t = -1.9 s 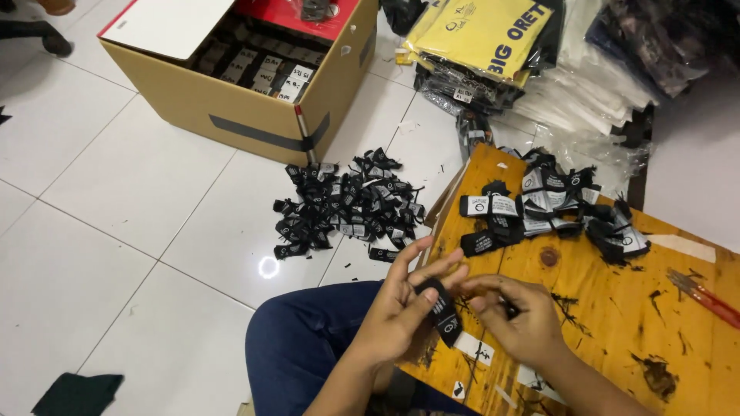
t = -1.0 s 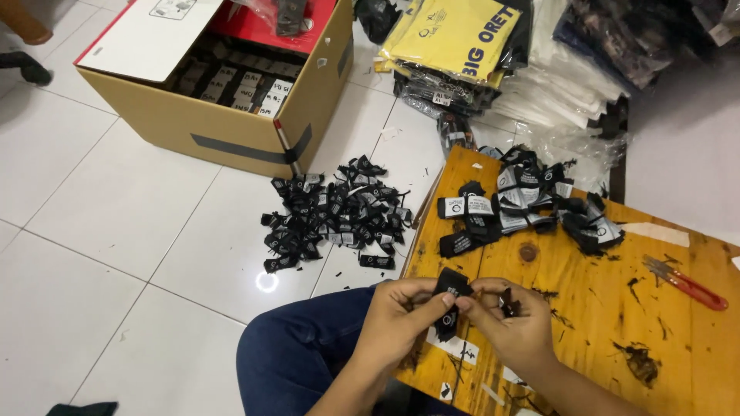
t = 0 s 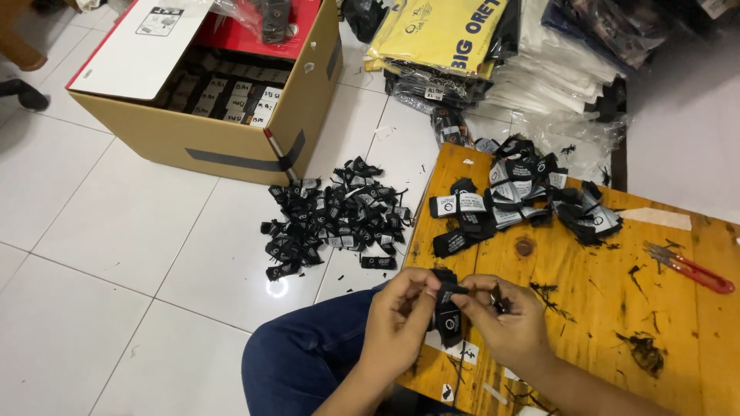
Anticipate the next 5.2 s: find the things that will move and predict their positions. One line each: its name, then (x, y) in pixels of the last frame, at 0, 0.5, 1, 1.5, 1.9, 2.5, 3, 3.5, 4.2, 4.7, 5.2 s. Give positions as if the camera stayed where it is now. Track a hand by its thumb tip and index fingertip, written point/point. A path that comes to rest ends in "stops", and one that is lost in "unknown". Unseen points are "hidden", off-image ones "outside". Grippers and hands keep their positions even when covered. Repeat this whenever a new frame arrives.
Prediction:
black fabric label bundle: (447, 307) (444, 307) (441, 312) (438, 292) (437, 292) (432, 305) (432, 305) (435, 306) (420, 292) stops
black thread snips: (499, 302) (507, 305) (506, 309) (505, 307) (500, 306) (505, 285) (499, 283) (504, 269) (460, 295) stops
left hand: (434, 288)/(440, 292) (431, 284)/(430, 300) (432, 294)/(446, 291) (449, 300)/(431, 280) (449, 301)/(453, 293) (456, 302)/(457, 294) (457, 303)/(455, 296) (455, 299)/(455, 293) (440, 290)/(439, 283) (442, 286)/(441, 282) (445, 286)/(441, 283)
right hand: (458, 301)/(461, 290) (463, 303)/(466, 292) (464, 314)/(463, 301) (458, 318)/(459, 309) (459, 316)/(458, 307) (467, 290)/(460, 285) (462, 290)/(456, 287) (475, 267)/(475, 284) (461, 288)/(463, 322) (464, 280)/(466, 320) (464, 281)/(469, 319)

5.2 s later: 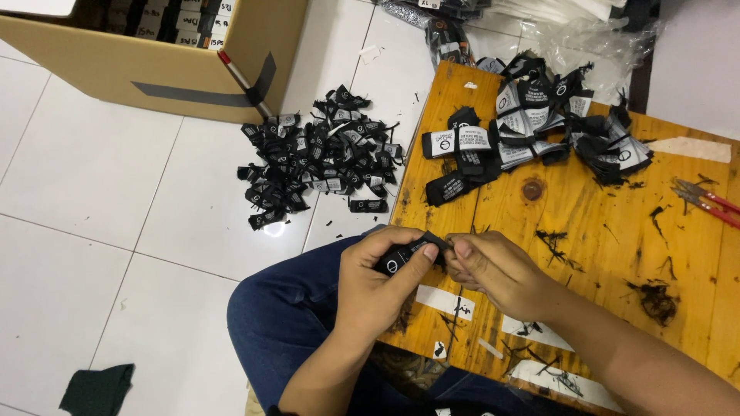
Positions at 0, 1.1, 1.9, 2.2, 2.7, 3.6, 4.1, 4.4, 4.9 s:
black fabric label bundle: (409, 255) (435, 245) (442, 246) (443, 252) (438, 262) (420, 260) (411, 254) stops
black thread snips: (452, 248) (491, 262) (510, 245) (508, 249) (504, 250) (500, 242) (493, 240) (452, 246) (450, 247)
left hand: (437, 248)/(432, 244) (425, 247)/(434, 223) (434, 255)/(426, 242) (440, 263)/(425, 224) (438, 257)/(446, 251) (443, 262)/(441, 254) (428, 251)/(428, 251) stops
right hand: (460, 238)/(464, 280) (447, 272)/(447, 267) (457, 250)/(467, 245) (457, 255)/(463, 249) (453, 259)/(452, 243) (462, 244)/(456, 249) (507, 226)/(456, 233) (460, 241)/(450, 276) (454, 241)/(456, 277)

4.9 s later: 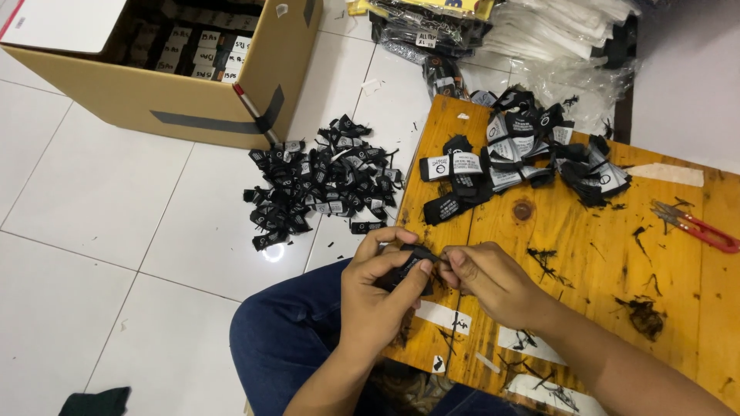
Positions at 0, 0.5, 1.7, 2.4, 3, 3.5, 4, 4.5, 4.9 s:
black fabric label bundle: (409, 265) (409, 266) (421, 262) (431, 265) (433, 265) (439, 275) (429, 281) (407, 276) (408, 276)
black thread snips: (446, 261) (446, 261) (490, 261) (492, 271) (494, 264) (495, 266) (491, 263) (452, 269) (449, 264)
left hand: (427, 263)/(430, 261) (428, 265)/(431, 263) (425, 263)/(436, 253) (434, 273)/(416, 222) (438, 274)/(420, 265) (440, 276)/(436, 268) (438, 275)/(435, 272) (429, 267)/(427, 264) (428, 267)/(428, 269)
right hand: (450, 255)/(452, 290) (449, 255)/(455, 292) (450, 279)/(448, 244) (444, 280)/(451, 276) (449, 266)/(453, 263) (450, 271)/(451, 261) (454, 268)/(453, 270) (460, 259)/(445, 292) (455, 253)/(449, 290)

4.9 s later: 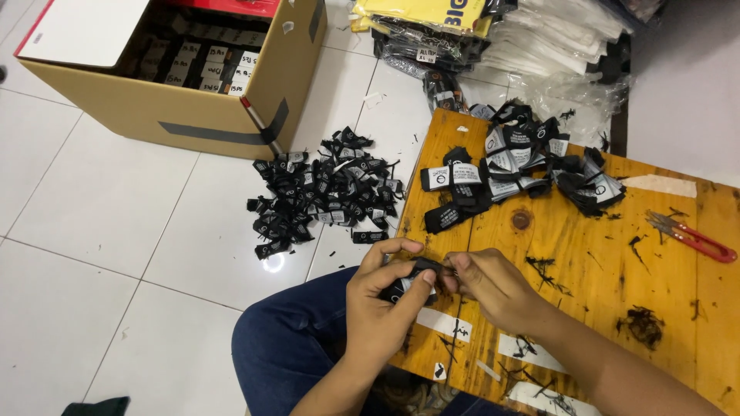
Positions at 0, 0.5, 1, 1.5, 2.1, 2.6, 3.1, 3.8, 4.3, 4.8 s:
left hand: (429, 272)/(429, 274) (434, 272)/(434, 275) (435, 272)/(435, 272) (436, 274)/(436, 271) (434, 273)/(437, 272) (435, 275)/(439, 270) (441, 276)/(447, 272) stops
right hand: (455, 259)/(449, 296) (453, 259)/(455, 299) (452, 260)/(459, 299) stops

